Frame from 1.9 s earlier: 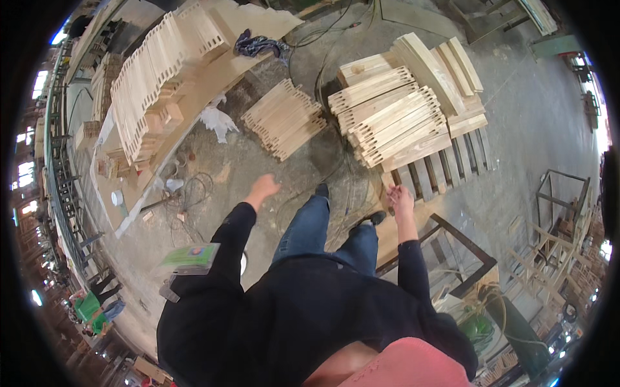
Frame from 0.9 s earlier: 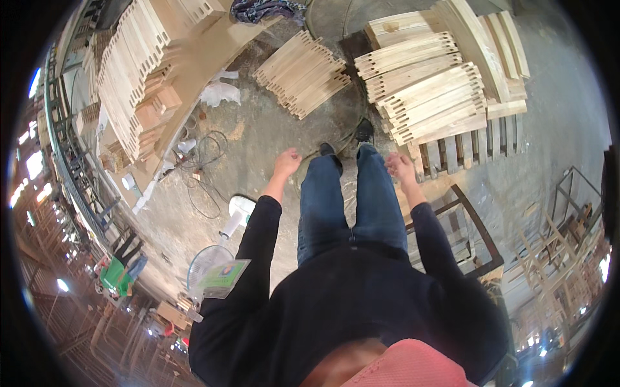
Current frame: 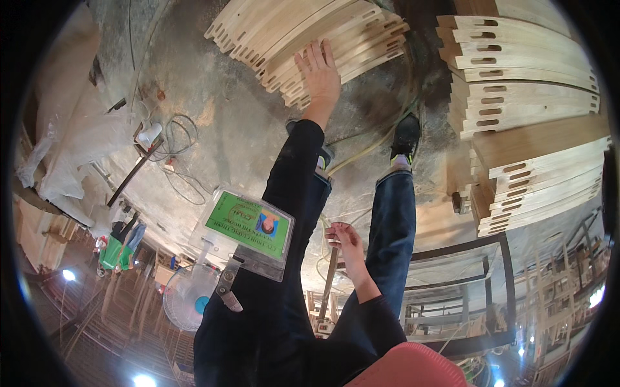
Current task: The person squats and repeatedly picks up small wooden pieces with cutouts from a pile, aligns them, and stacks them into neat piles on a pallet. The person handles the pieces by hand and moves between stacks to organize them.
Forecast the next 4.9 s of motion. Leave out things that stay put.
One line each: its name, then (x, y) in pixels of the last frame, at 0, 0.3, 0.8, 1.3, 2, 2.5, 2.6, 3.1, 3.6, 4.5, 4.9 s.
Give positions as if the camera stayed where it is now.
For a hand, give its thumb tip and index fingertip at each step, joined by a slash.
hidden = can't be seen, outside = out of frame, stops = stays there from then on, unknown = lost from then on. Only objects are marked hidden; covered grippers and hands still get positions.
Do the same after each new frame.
bundle of slotted wooden slats: (337, 58) (332, 47) (290, 181) (77, 343) hidden hidden hidden hidden hidden hidden hidden
left hand: (330, 67)/(321, 36) (333, 59)/(311, 22) (298, 222)/(264, 153) outside/(62, 283) unknown
right hand: (337, 225)/(332, 224) (340, 223)/(336, 222) (358, 234)/(342, 221) unknown

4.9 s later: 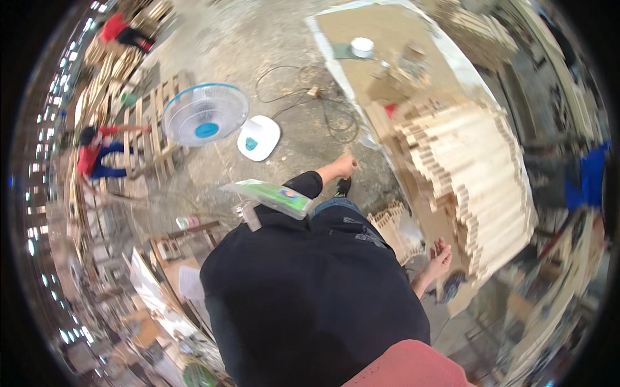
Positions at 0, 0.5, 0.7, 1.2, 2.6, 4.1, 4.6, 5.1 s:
small bundle of slotted wooden slats: (351, 345) (351, 345) (351, 345) (351, 345) (344, 337) (390, 297) (428, 172) (451, 90)
left hand: (347, 170)/(352, 165) (296, 152)/(296, 152) (313, 146)/(315, 145) (364, 164)/(367, 164) (377, 248)/(378, 242) (380, 318)/(403, 309) (405, 197)/(400, 164) (454, 103)/(444, 83)
right hand: (449, 244)/(442, 239) (438, 148)/(447, 143) (411, 152)/(413, 152) (396, 228)/(394, 231) (353, 333)/(339, 338) (392, 339)/(410, 326) (437, 293)/(451, 281) (420, 284)/(433, 275)

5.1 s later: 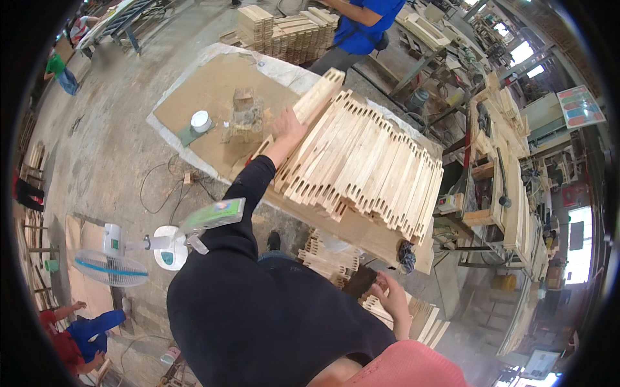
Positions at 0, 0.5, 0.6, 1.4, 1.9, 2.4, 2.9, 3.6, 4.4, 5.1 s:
small bundle of slotted wooden slats: (300, 116) (298, 127) (301, 130) (284, 137) (289, 135) (295, 130) (303, 128) (325, 136) (334, 136) (327, 131)
left hand: (308, 125)/(292, 113) (311, 140)/(298, 126) (313, 143)/(301, 129) (312, 141)/(291, 134) stops
right hand: (374, 287)/(380, 273) (364, 263)/(369, 249) (373, 245)/(379, 231) (393, 198)/(407, 193) (394, 199)/(408, 193) (393, 199)/(408, 194) stops

